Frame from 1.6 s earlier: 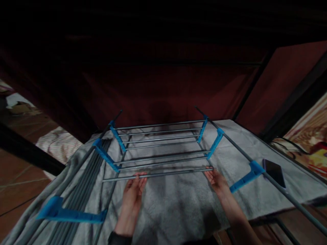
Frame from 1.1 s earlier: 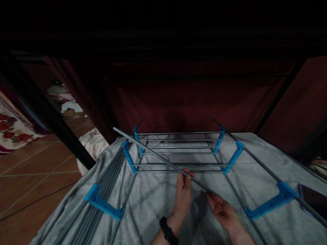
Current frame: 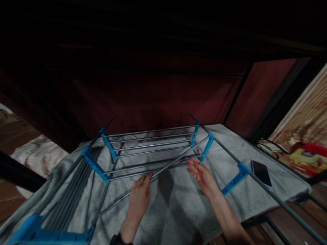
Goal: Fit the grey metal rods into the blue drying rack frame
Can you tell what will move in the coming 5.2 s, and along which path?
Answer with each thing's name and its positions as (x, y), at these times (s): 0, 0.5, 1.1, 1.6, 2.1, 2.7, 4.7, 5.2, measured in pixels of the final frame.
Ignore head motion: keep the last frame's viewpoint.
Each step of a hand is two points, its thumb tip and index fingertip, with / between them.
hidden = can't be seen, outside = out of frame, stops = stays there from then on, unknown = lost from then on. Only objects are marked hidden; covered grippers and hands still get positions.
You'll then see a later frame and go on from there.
grey metal rod: (156, 174) (152, 181) (169, 182) (169, 184) (170, 184) (169, 182) (158, 171) (168, 160)
left hand: (144, 184)/(152, 174) (140, 190)/(150, 179) (135, 199)/(143, 191) (132, 202)/(139, 194) (131, 201)/(139, 195) (115, 205)/(116, 198) unknown
right hand: (193, 163)/(194, 160) (193, 162)/(196, 162) (196, 171)/(199, 171) (200, 175)/(203, 173) (202, 174)/(202, 172) (203, 172)/(204, 172) (197, 151)/(199, 153) (170, 157)/(169, 155)

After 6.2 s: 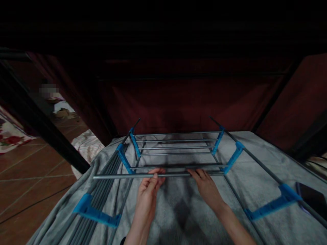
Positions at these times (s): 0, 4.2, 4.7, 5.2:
grey metal rod: (159, 176) (172, 172) (173, 171) (170, 171)
right hand: (200, 180)/(187, 171) (221, 156)/(225, 158) (223, 157)/(228, 158) (224, 158)/(228, 158)

